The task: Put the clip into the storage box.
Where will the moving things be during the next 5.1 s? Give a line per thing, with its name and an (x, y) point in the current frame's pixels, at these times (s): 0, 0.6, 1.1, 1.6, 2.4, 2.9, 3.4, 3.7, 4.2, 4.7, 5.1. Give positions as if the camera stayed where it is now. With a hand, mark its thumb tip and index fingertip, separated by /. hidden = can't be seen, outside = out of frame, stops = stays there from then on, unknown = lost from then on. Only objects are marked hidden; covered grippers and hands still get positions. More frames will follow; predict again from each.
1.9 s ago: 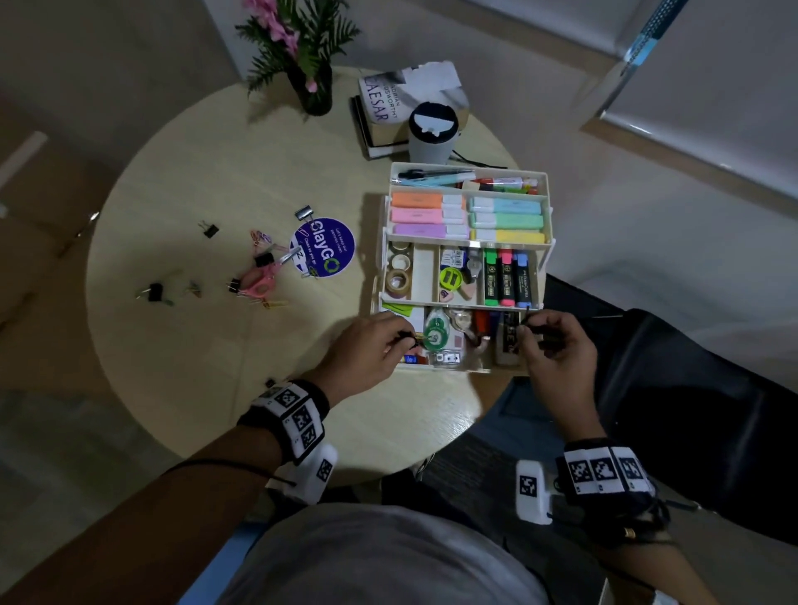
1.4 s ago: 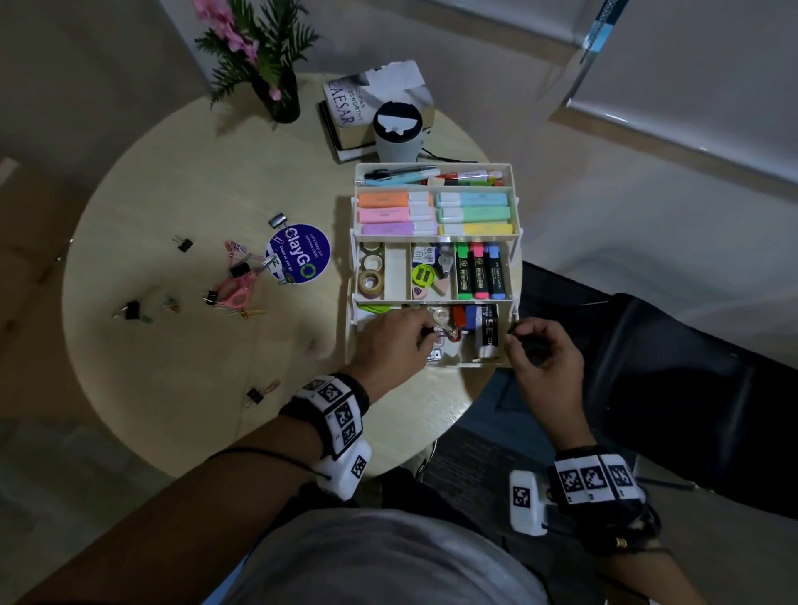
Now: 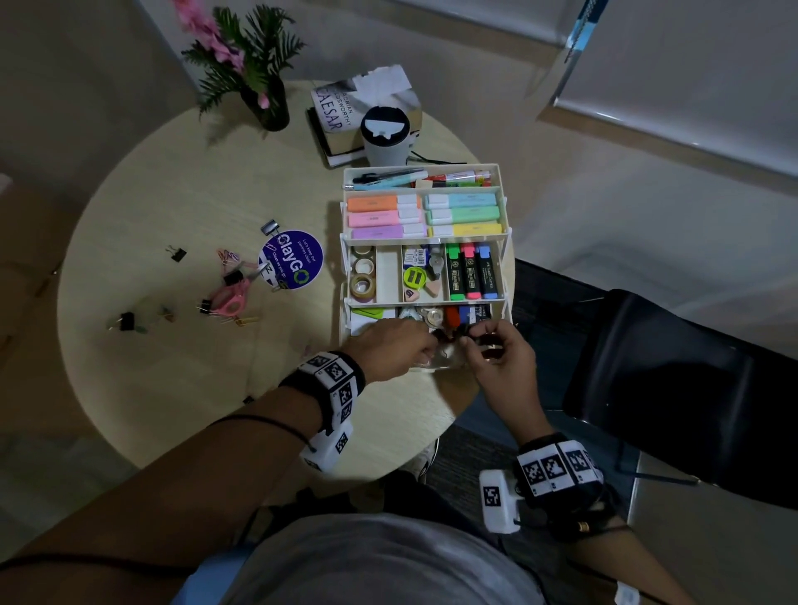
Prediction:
black binder clip: (484, 339) (440, 351) hidden hidden hidden hidden hidden hidden hidden hidden hidden
black binder clip: (233, 277) (233, 277) (233, 277) (233, 277) (233, 277) (233, 277) (233, 277) (231, 278) (249, 290) (289, 219) (286, 230)
black binder clip: (269, 227) (269, 227) (269, 227) (269, 227) (269, 227) (269, 227) (269, 227) (269, 227) (269, 227) (271, 228) (290, 239)
small shiny silver stationery item: (423, 353) (408, 346) (481, 338) (459, 338) (477, 357) hidden hidden hidden hidden hidden hidden
left hand: (421, 355)/(423, 358) (403, 339)/(402, 341) (480, 331)/(479, 335) (461, 328)/(462, 332) (472, 348)/(476, 355) (401, 338)/(401, 340) (192, 364)/(199, 359) (152, 347)/(158, 337) (145, 273)/(170, 251) (154, 269)/(176, 266) (143, 272)/(153, 272)
right hand: (467, 342)/(472, 337) (432, 361)/(431, 351) (521, 375)/(520, 357) (469, 377)/(475, 368) (499, 377)/(501, 351) (417, 348)/(411, 339) (262, 326)/(252, 300) (214, 295)/(214, 277) (235, 293)/(229, 286) (265, 216)/(262, 208) (282, 227)/(283, 226)

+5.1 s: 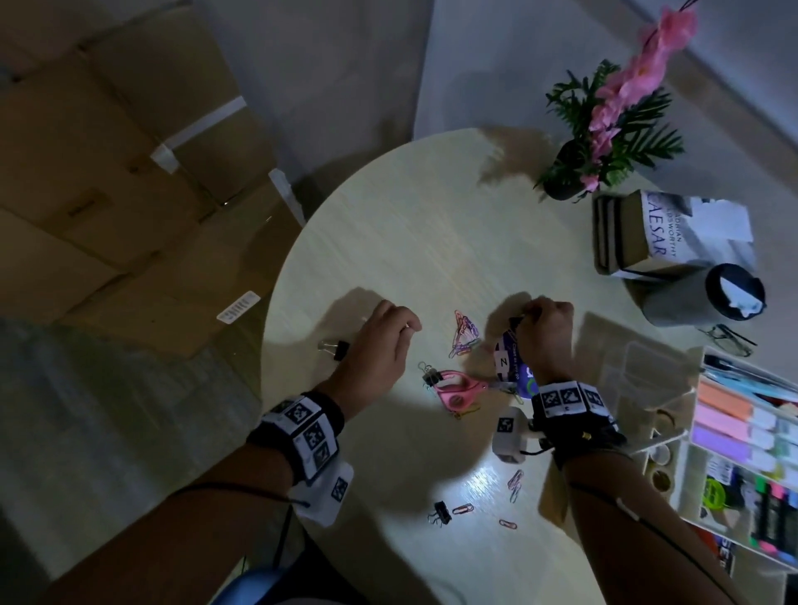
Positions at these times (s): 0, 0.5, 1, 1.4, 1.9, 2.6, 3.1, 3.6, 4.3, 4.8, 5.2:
black binder clip: (340, 351) (340, 351) (340, 351) (340, 351) (340, 351) (340, 351) (340, 351) (342, 351) (423, 406) (651, 555) (671, 559)
black binder clip: (534, 323) (518, 330) (557, 440) (691, 553) (661, 562) (674, 567) hidden hidden hidden hidden hidden
black binder clip: (431, 375) (433, 378) (467, 411) (676, 562) (678, 567) (673, 571) hidden hidden hidden hidden hidden
black binder clip: (517, 322) (528, 370) (542, 436) hidden hidden hidden hidden hidden hidden hidden hidden
black binder clip: (441, 513) (441, 513) (441, 513) (441, 513) (441, 513) (441, 513) (441, 513) (441, 492) (515, 497) (696, 582) (682, 573)
left hand: (406, 327)/(413, 329) (415, 388)/(433, 369) (474, 428)/(462, 411) (680, 582)/(674, 553) (688, 583)/(678, 559) outside/(700, 559) (463, 478)/(473, 439) (324, 376)/(343, 343) (429, 424)/(425, 407) (670, 587)/(664, 554) (688, 582)/(681, 555)
right hand: (535, 320)/(530, 314) (500, 339)/(505, 341) (542, 452)/(552, 439) (683, 567)/(701, 564) (670, 591)/(668, 577) (689, 602)/(680, 581) (509, 549)/(496, 508) (435, 497)/(418, 458) (508, 513)/(513, 510) (697, 595)/(704, 580) (695, 599)/(682, 576)

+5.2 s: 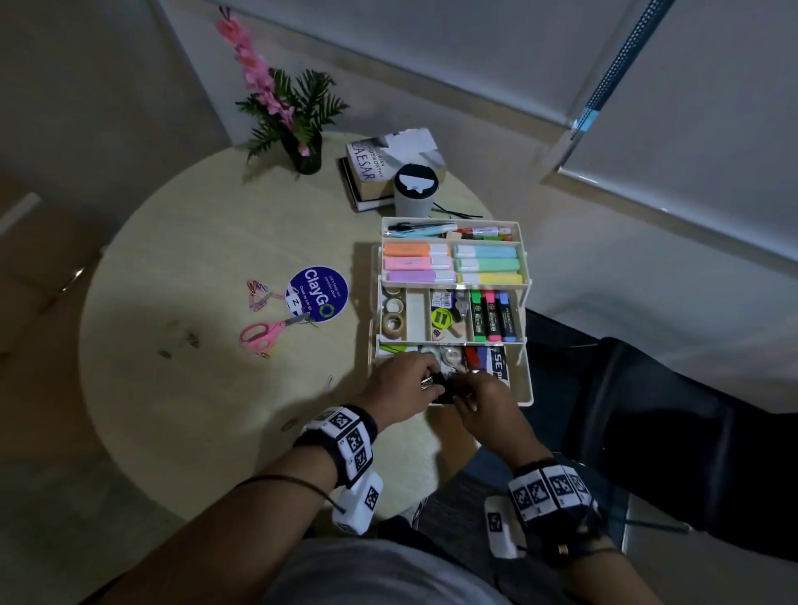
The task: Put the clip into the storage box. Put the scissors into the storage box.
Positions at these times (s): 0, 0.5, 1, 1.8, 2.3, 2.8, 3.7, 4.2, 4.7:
pink scissors: (268, 332) (268, 332) (268, 332) (274, 335) (286, 291) (424, 263) (417, 263) stops
bunch of multicolored paper clips: (192, 339) (192, 339) (192, 339) (192, 339) (192, 339) (192, 339) (192, 339) (238, 360) hidden
left hand: (442, 386)/(437, 371) (433, 394)/(433, 371) (271, 367)/(276, 360) (215, 373)/(220, 363) (263, 325)/(260, 294) (299, 342)/(303, 325) (205, 357)/(166, 320) (249, 317)/(240, 279) (281, 359)/(290, 320)
right hand: (462, 400)/(450, 388) (452, 385)/(443, 382) (311, 361)/(305, 359) (285, 330)/(288, 323) (301, 292)/(298, 285) (443, 262)/(434, 262) (306, 326)/(334, 300) (265, 373)/(273, 338) (308, 435)/(337, 389)

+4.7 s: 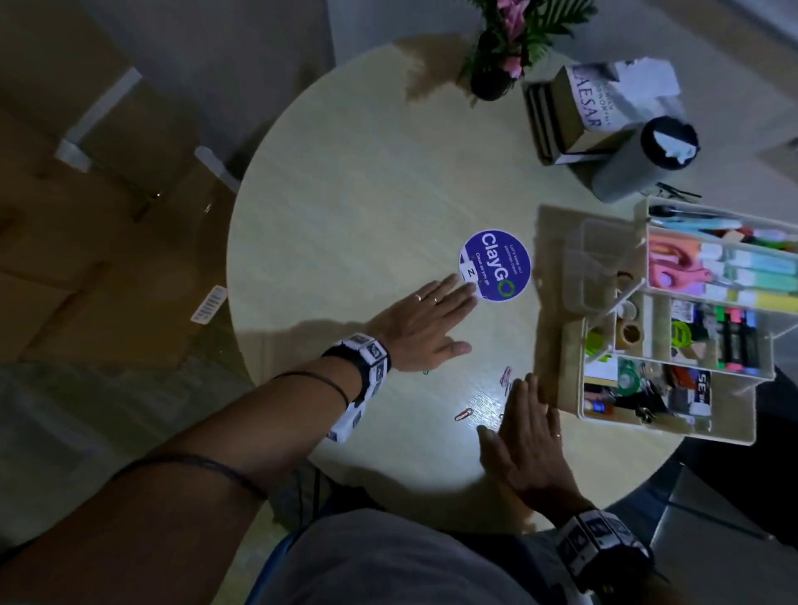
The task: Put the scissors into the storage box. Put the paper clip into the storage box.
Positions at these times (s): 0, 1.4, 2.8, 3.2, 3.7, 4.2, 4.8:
bunch of pink paper clips: hidden (449, 370) (668, 335) (711, 343) (706, 326) (653, 329) (653, 330)
left hand: (467, 344)/(467, 295) (446, 378)/(446, 365) (669, 333)/(672, 321) (678, 338)/(673, 323) (652, 326)/(656, 318) (650, 337)/(655, 322) (658, 367)/(659, 352)
right hand: (488, 432)/(519, 384) (466, 391)/(461, 362) (679, 354)/(674, 351) (722, 357)/(720, 362) (724, 344)/(714, 342) (674, 343)/(677, 329) (697, 377)/(701, 359)

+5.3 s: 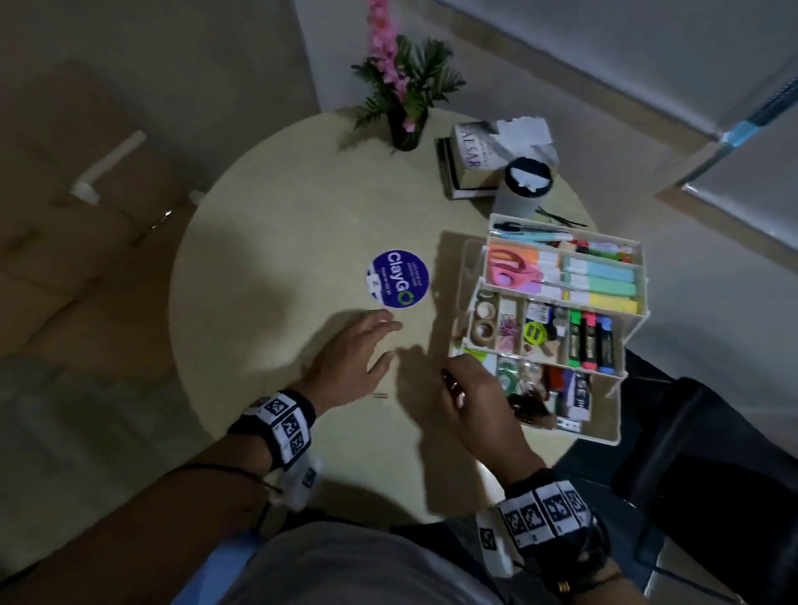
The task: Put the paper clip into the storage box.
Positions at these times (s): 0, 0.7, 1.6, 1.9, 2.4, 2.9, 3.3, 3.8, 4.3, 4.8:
bunch of multicolored paper clips: (326, 370) (338, 367) (323, 329) (374, 324) (452, 338) (503, 322) (503, 326) stops
green paper clip: hidden hidden (342, 357) (342, 357) (342, 357) (342, 357) (342, 357) (347, 361) (348, 329) (348, 329)
left hand: (390, 355)/(398, 326) (341, 380)/(347, 341) (336, 340)/(338, 331) (380, 333)/(388, 323) (419, 341)/(422, 318) (348, 363)/(359, 356) (333, 372)/(340, 342) (340, 360)/(338, 361) (321, 342)/(315, 343) (318, 331)/(307, 336)
right hand: (447, 386)/(435, 376) (355, 382)/(358, 380) (366, 349)/(362, 348) (376, 319)/(360, 310) (461, 320)/(441, 321) (510, 337)/(501, 336) (463, 336)/(460, 319) (372, 391)/(361, 384) (386, 387)/(385, 382) (362, 393)/(354, 385)

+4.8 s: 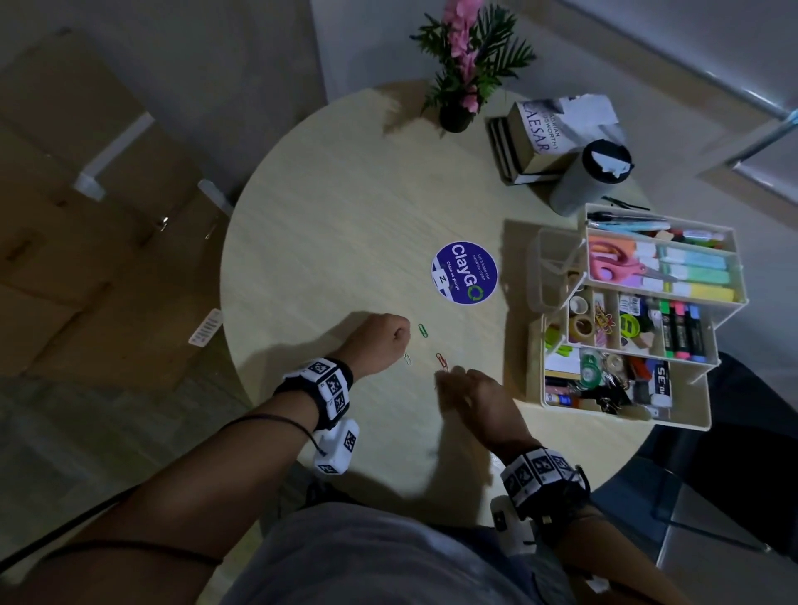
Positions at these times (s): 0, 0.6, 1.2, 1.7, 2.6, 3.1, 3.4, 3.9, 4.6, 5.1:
green paper clip: (423, 329) (423, 329) (423, 329) (423, 329) (423, 329) (423, 329) (423, 331) (418, 333) (411, 334) (521, 312)
left hand: (397, 335)/(390, 342) (405, 347)/(395, 358) (414, 364)/(416, 346) (408, 360)/(407, 343) (393, 357)/(391, 358) (385, 319)/(383, 326) (411, 322)/(416, 325) (414, 332)/(415, 335) (419, 333)/(408, 341) (549, 315)/(538, 333)
right hand: (448, 396)/(438, 388) (435, 400)/(441, 391) (447, 383)/(441, 380) (439, 384)/(446, 386) (440, 366)/(441, 374) (483, 367)/(491, 376) (492, 358)/(506, 367) (426, 361)/(433, 365) (434, 358)/(445, 374) (606, 327)/(608, 341)

